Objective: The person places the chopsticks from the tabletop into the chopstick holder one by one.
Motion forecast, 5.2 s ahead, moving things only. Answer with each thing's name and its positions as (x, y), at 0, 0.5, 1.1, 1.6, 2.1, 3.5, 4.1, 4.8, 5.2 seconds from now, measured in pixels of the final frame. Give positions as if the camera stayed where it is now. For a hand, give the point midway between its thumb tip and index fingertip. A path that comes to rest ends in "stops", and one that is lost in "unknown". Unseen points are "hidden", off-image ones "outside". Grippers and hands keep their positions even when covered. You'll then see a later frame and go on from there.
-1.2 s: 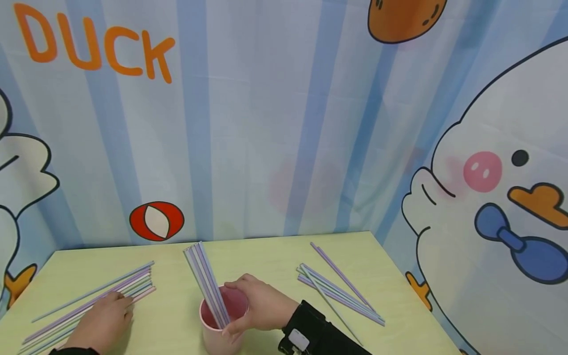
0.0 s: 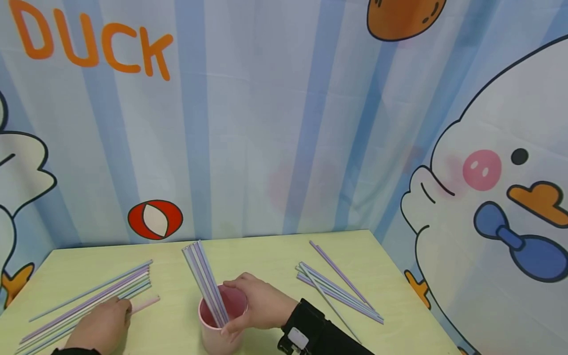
pink chopstick: (106, 324) (111, 331) (123, 321) (133, 295) (147, 259) (193, 281) (199, 289) stops
left hand: (142, 307) (148, 314) (155, 296) (157, 262) (150, 235) (192, 255) (202, 270) (183, 279) (159, 285)

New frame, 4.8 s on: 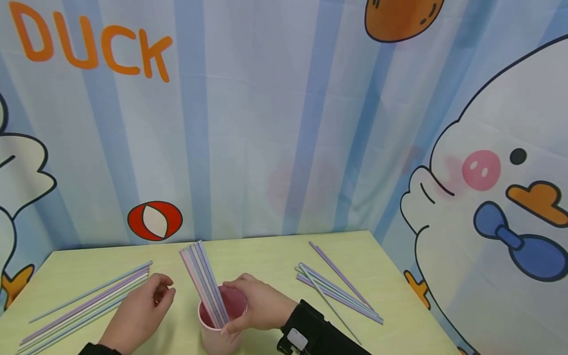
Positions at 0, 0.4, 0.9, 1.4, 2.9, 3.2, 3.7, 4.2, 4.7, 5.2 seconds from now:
pale green chopstick: (91, 320) (91, 320) (91, 320) (93, 321) (112, 334) (125, 321) (135, 304) (149, 278) (158, 251) (176, 263)
left hand: (183, 280) (159, 286) (138, 297) (134, 306) (143, 305) (150, 291) (154, 271) (155, 244) (156, 225) (171, 233)

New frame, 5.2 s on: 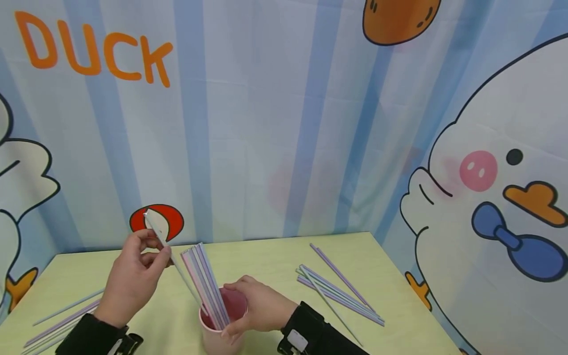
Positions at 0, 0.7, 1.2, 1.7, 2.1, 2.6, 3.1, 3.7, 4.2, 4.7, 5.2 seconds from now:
pale green chopstick: (177, 264) (193, 285) (197, 292) stops
light blue chopstick: (92, 321) (92, 321) (92, 321) (92, 321) (92, 321) (92, 321) (94, 319) (99, 325) (105, 333) (109, 333) (116, 316)
left hand: (172, 235) (193, 260) (198, 275) (187, 283) (154, 288) (138, 296) (136, 299) (136, 307) (139, 312) (142, 310) (145, 292)

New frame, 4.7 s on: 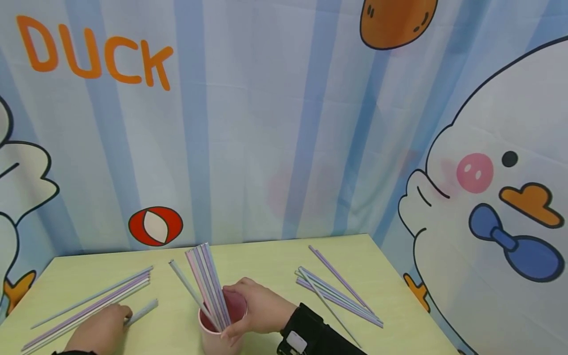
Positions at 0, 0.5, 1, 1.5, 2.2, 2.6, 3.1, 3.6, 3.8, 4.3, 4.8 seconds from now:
light blue chopstick: (107, 336) (115, 319) (121, 304) (131, 284) (153, 259) (168, 263) (181, 281) (190, 289) (194, 294) stops
left hand: (141, 312) (144, 294) (143, 277) (139, 255) (150, 235) (163, 238) (178, 254) (190, 269) (196, 275) (198, 287) (163, 294)

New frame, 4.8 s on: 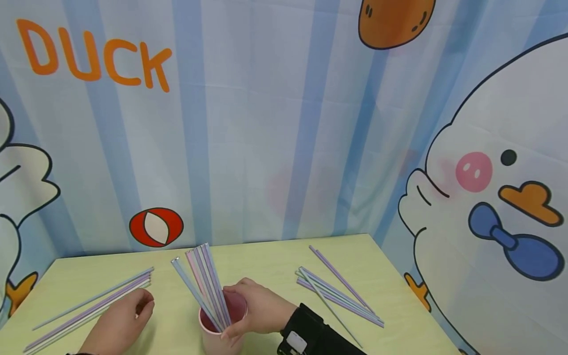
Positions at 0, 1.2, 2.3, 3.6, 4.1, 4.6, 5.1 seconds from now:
pale green chopstick: (90, 319) (92, 318) (115, 337) (129, 303) (141, 281) (151, 259) (173, 267)
left hand: (164, 295) (130, 300) (146, 319) (149, 276) (149, 256) (154, 236) (174, 243)

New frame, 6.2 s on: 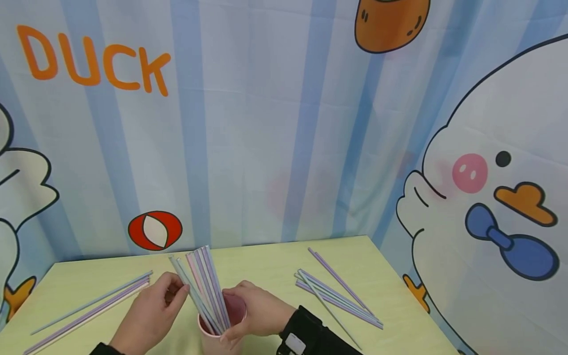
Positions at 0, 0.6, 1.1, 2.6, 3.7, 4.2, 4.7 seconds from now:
pinkish white chopstick: (90, 319) (90, 319) (90, 319) (93, 321) (126, 336) (133, 316) (140, 287)
left hand: (196, 279) (194, 288) (161, 294) (129, 304) (156, 316) (158, 293) (156, 272)

